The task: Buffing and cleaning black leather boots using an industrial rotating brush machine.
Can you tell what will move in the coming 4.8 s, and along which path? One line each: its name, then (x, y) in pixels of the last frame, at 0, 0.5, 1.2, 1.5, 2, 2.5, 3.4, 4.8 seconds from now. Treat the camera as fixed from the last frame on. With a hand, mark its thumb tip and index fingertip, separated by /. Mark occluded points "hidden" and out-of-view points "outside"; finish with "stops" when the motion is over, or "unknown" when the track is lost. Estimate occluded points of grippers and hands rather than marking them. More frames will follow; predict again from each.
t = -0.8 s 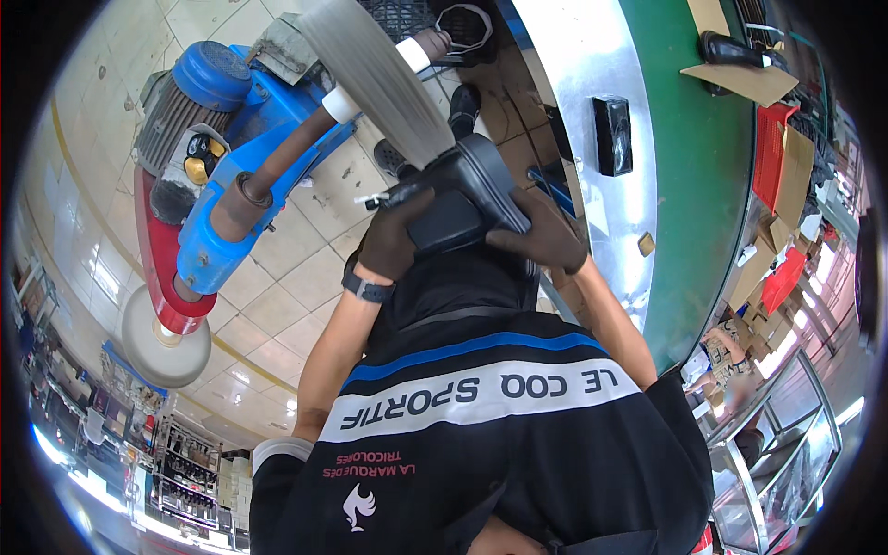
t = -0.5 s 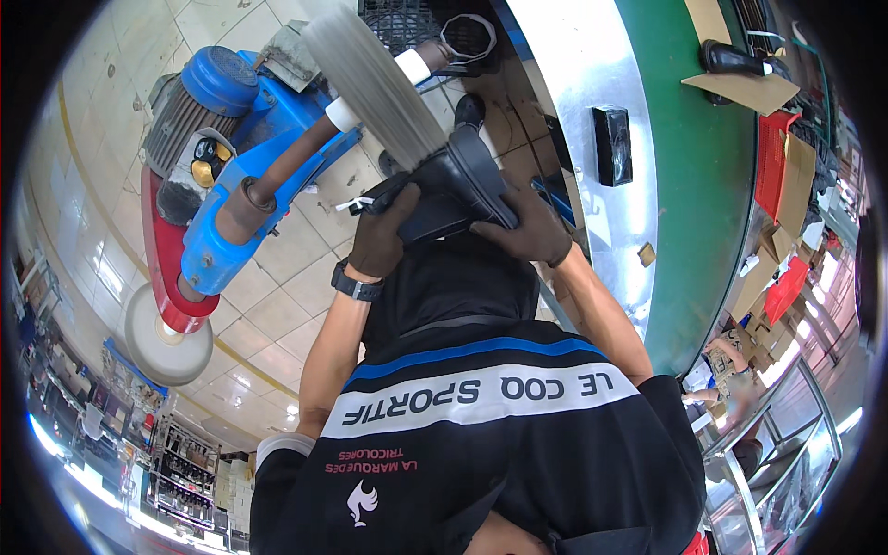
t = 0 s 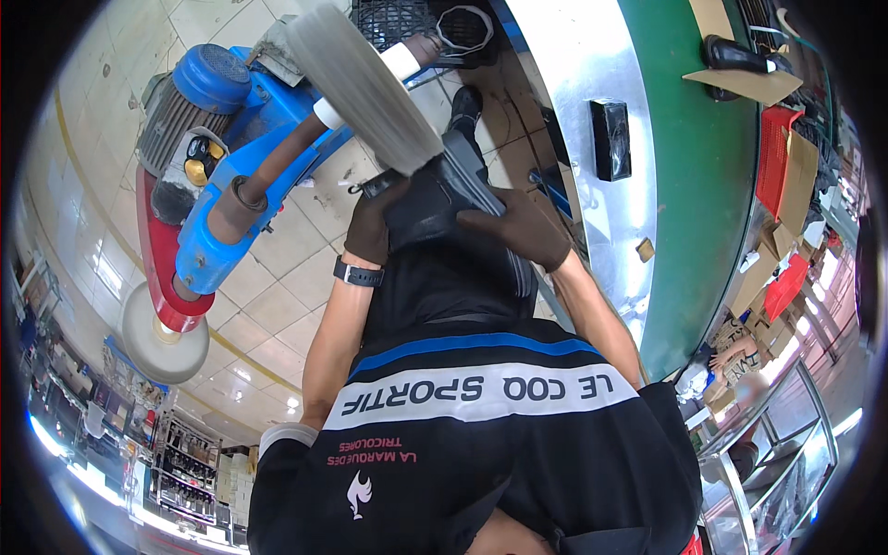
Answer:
black leather ankle boot: (447, 198) (444, 200) (445, 198) (467, 225) (444, 201) (444, 197) (534, 263) (707, 114)
left hand: (398, 184)/(411, 172) (412, 201)/(421, 183) (407, 210)/(416, 189) (421, 250)/(433, 226) (389, 191)/(399, 182) (346, 170)/(391, 155) (268, 254)/(446, 218) (732, 284)/(728, 254)
right hand: (463, 218)/(470, 202) (475, 238)/(492, 195) (474, 232)/(485, 191) (523, 291)/(526, 217) (483, 249)/(483, 177) (471, 222)/(467, 161) (574, 344)/(608, 251) (675, 137)/(730, 125)

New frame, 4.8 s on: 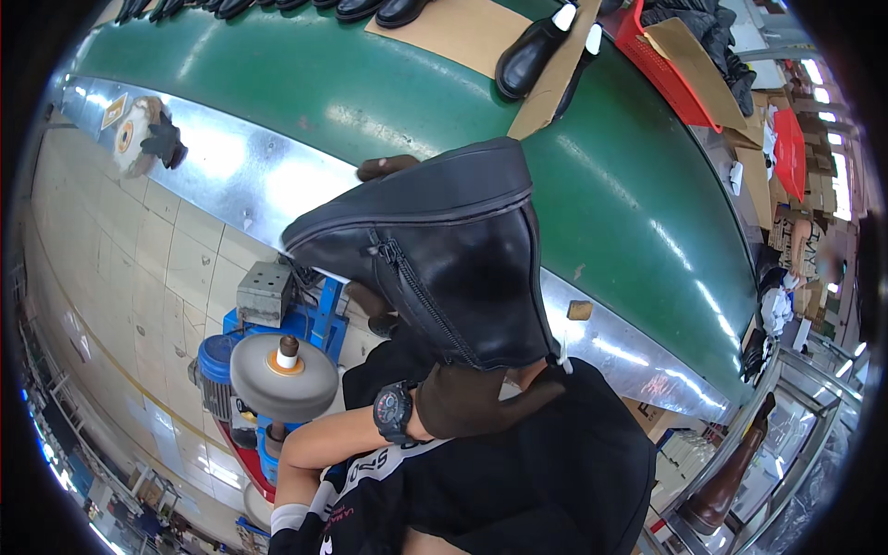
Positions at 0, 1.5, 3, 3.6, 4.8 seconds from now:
black leather ankle boot: (444, 250) (388, 388) (375, 362) (394, 419) (445, 249)
left hand: (555, 392)/(537, 367) (383, 398)/(383, 377) (336, 366)/(329, 354) (352, 431)/(375, 411) (339, 306)/(359, 274)
right hand: (453, 279)/(511, 190) (388, 358)/(395, 366) (352, 341)/(365, 355) (426, 409)/(423, 399) (581, 301)/(531, 186)

